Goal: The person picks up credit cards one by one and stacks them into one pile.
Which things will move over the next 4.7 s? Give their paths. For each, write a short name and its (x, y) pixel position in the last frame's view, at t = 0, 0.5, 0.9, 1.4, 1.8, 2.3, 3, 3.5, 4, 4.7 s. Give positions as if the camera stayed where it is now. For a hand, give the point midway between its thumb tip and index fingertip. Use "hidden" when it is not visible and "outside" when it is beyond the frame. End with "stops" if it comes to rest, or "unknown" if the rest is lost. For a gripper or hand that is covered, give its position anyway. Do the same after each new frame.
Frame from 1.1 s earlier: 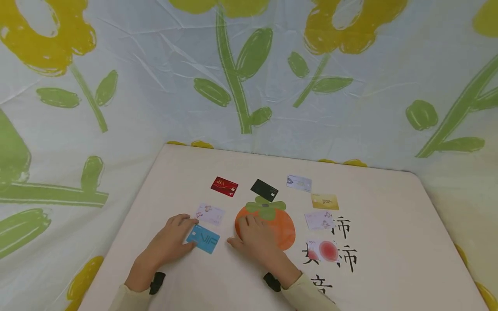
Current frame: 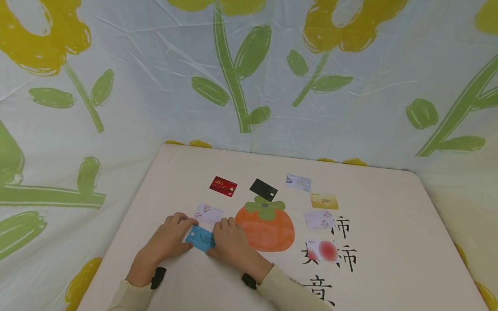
blue VIP card: (201, 238) (201, 239) (201, 237) (203, 238) (213, 234) (230, 231) (254, 225) (266, 219) stops
left hand: (202, 235) (202, 236) (203, 236) (203, 231) (211, 228) (227, 226) (252, 218) (266, 213) stops
right hand: (221, 241) (219, 242) (219, 242) (223, 234) (233, 228) (249, 225) (274, 220) (286, 214) stops

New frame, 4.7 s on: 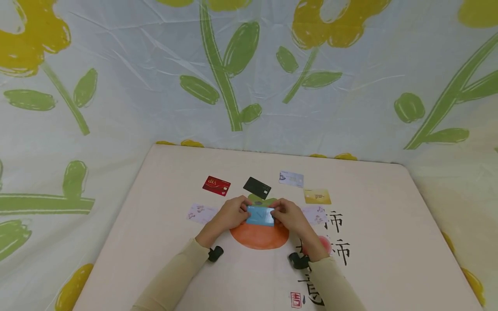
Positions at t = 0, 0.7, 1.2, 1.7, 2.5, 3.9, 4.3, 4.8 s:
left hand: (260, 210) (260, 209) (254, 210) (232, 208) (201, 209) stops
right hand: (280, 211) (279, 210) (275, 210) (262, 208) (226, 211) (221, 216) stops

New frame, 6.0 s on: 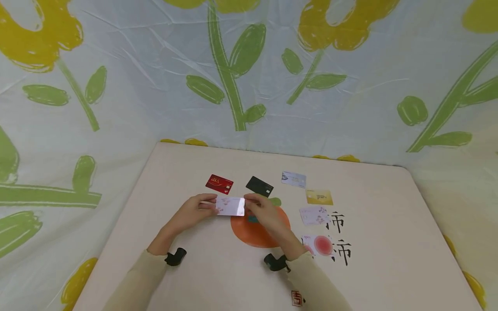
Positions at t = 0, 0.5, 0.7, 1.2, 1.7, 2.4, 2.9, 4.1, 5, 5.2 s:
lavender floral card: (230, 206) (251, 210) (258, 211) (264, 213) stops
left hand: (226, 204) (248, 206) (256, 209) (262, 212) (262, 213) (261, 213) (260, 213) (222, 188) (220, 181) (220, 181)
right hand: (253, 200) (273, 204) (279, 205) (284, 207) (282, 209) (282, 210) (282, 210) (253, 190) (239, 187) (238, 188)

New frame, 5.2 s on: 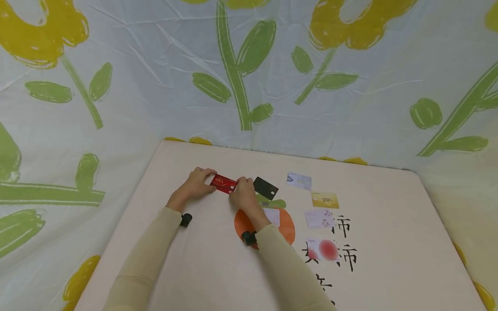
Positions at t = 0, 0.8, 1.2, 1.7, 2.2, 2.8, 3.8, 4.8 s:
red VIP card: (223, 184) (224, 183) (225, 182) (227, 184) (233, 187) (244, 194) (262, 208) (267, 215)
left hand: (224, 181) (223, 180) (222, 179) (223, 181) (229, 184) (239, 193) (258, 206) (265, 213)
right hand: (243, 188) (242, 187) (242, 185) (245, 182) (253, 185) (265, 192) (283, 205) (288, 211)

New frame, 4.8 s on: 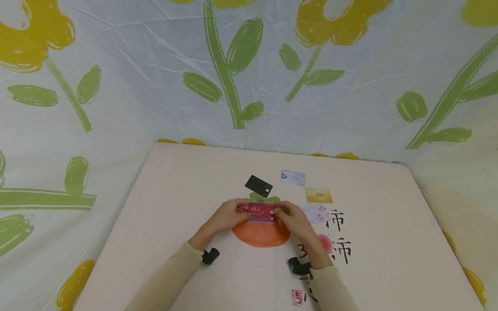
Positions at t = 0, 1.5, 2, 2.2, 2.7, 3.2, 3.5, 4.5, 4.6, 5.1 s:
left hand: (259, 210) (258, 212) (257, 197) (258, 191) (259, 182) stops
right hand: (283, 207) (282, 209) (284, 203) (283, 196) (278, 189) (277, 192) (277, 192) (278, 190) stops

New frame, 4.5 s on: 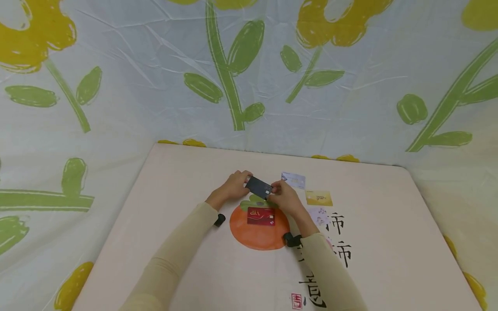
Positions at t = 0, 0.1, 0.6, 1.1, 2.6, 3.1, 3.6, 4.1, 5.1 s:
dark green-black card: (259, 187) (259, 188) (259, 188) (261, 191) (261, 210) (261, 214) stops
left hand: (258, 183) (258, 183) (257, 183) (259, 187) (257, 208) stops
right hand: (278, 192) (278, 192) (280, 190) (281, 189) (282, 206) (282, 209) stops

